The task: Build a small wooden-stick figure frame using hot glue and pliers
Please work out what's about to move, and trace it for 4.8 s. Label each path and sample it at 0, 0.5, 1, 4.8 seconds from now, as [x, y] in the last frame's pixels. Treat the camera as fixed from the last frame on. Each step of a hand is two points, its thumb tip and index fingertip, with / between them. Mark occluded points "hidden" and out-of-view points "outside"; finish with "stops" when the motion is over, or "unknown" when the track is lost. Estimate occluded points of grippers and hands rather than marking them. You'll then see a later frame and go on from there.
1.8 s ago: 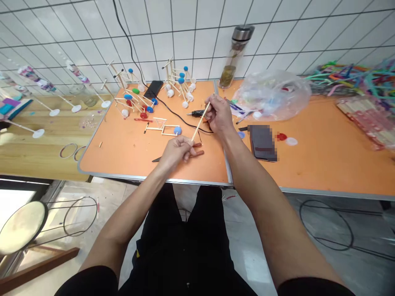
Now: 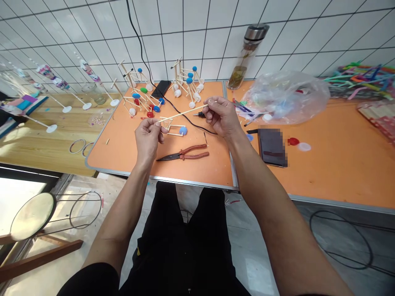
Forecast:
wooden stick: [183, 113] [201, 111] [197, 115] [128, 127]
left hand: [163, 117]/[160, 124] [190, 137]/[186, 142] [192, 137]/[190, 143] [127, 144]/[129, 146]
right hand: [203, 95]/[207, 104] [198, 100]/[204, 108] [190, 103]/[199, 116] [285, 74]/[292, 62]

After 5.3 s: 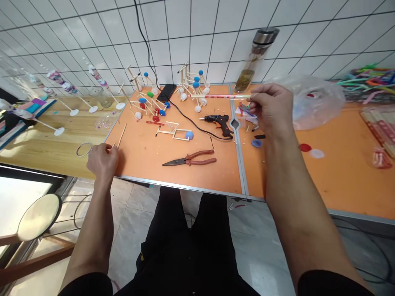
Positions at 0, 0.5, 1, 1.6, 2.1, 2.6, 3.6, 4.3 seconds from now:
wooden stick: [230, 96] [203, 93] [197, 98] [197, 101] [200, 84] [244, 98] [313, 90] [279, 97]
wooden stick: [230, 98] [204, 94] [198, 98] [198, 101] [199, 83] [250, 98] [313, 92] [280, 98]
clear and red chopstick wrapper: [225, 97] [203, 95] [198, 100] [199, 104] [201, 97] [226, 116] [251, 119] [239, 90]
left hand: [116, 147]/[114, 149] [211, 92]/[207, 100] [193, 79]/[197, 92] [195, 83]/[199, 98] [208, 95]/[209, 106] [228, 114]/[225, 125] [243, 118]/[234, 130] [244, 89]/[234, 88]
right hand: [249, 98]/[253, 92] [230, 100]/[236, 98] [212, 114]/[216, 120] [206, 114]/[211, 123] [213, 109]/[213, 121] [252, 80]/[247, 98] [348, 76]/[326, 82] [301, 80]/[293, 86]

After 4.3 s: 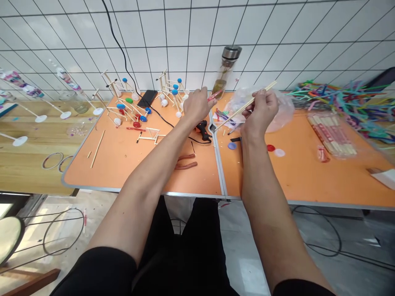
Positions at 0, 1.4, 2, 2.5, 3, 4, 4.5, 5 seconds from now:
wooden stick: [246, 105] [198, 133] [184, 127] [188, 126] [188, 126] [193, 128] [191, 119] [189, 121]
wooden stick: [246, 107] [197, 158] stops
clear and red chopstick wrapper: [214, 98] [217, 123] [217, 123] [217, 123] [217, 123] hidden hidden hidden
wooden stick frame with blue cap: [151, 136] hidden [166, 134] [167, 130] [167, 129] [159, 119] [159, 117] [162, 117]
right hand: [261, 91]/[255, 96] [196, 132]/[198, 139] [175, 132]/[175, 128] [181, 128]/[184, 134] [182, 128]/[184, 134] [188, 115]/[187, 125] [187, 133]/[189, 138] [186, 129]/[189, 135]

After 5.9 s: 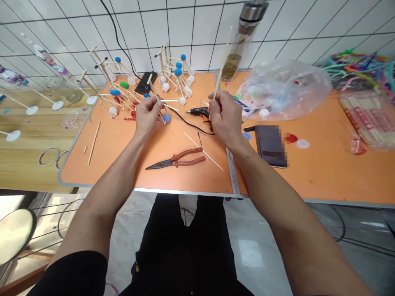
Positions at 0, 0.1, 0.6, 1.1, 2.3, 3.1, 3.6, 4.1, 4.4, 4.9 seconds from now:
wooden stick: [221, 72] [226, 66] [236, 63] [189, 98] [188, 107] [200, 89] [202, 96] [199, 93] [197, 91] [194, 96]
right hand: [211, 102]/[205, 101] [217, 97]/[210, 96] [220, 95]/[213, 93] [199, 116]/[195, 119] [199, 119]/[195, 122] [203, 110]/[203, 113] [204, 113]/[203, 113] [204, 111]/[204, 113] [203, 113]/[202, 115] [202, 116]/[201, 116]

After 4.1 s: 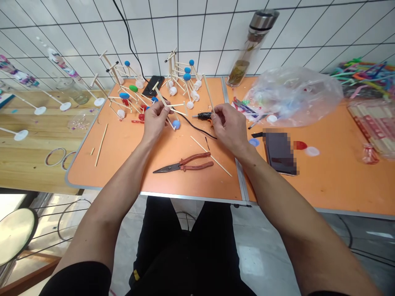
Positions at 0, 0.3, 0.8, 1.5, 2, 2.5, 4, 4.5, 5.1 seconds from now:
wooden stick: [209, 97] [207, 95] [204, 100] [203, 101] [202, 100] [202, 100] [211, 96] [210, 96] [215, 90]
wooden stick frame with blue cap: [169, 108] [171, 108] [178, 111] [180, 115] [173, 117] [173, 122] [182, 132] stops
left hand: [172, 104]/[170, 103] [173, 104]/[170, 103] [176, 108]/[171, 105] [177, 115]/[174, 110] [174, 121]/[173, 118] [170, 122]/[171, 118] [149, 127]/[151, 126] [147, 123]/[148, 126] [99, 141]/[95, 145]
right hand: [213, 115]/[213, 117] [212, 117]/[212, 119] [211, 119]/[210, 120] [210, 119]/[210, 120] [210, 120]/[210, 121] [210, 120]/[209, 121] [215, 114]/[214, 115] [214, 113]/[213, 115] [218, 109]/[214, 110]

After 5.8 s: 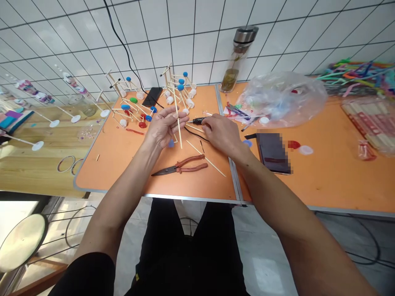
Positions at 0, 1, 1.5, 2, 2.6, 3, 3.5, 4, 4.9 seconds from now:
wooden stick: [178, 120] [169, 110] [169, 111] [170, 111] [168, 111] [165, 110] [147, 88] [148, 85] [135, 83]
red-handled pliers: [178, 168] [178, 168] [178, 168] [178, 168] [178, 168] [178, 168] [178, 168] [178, 168] [192, 137]
left hand: [180, 113]/[177, 109] [181, 110]/[177, 113] [176, 107]/[172, 114] [177, 107]/[173, 114] [177, 106]/[174, 113] [178, 105]/[174, 114] [159, 99]/[158, 106] [156, 97]/[157, 102] [151, 91]/[151, 101]
right hand: [204, 127]/[201, 130] [194, 127]/[193, 126] [193, 122]/[196, 124] [196, 116]/[198, 123] [200, 110]/[200, 120] [196, 117]/[198, 124] [211, 105]/[212, 113] [188, 173]/[186, 163] [192, 150]/[196, 140]

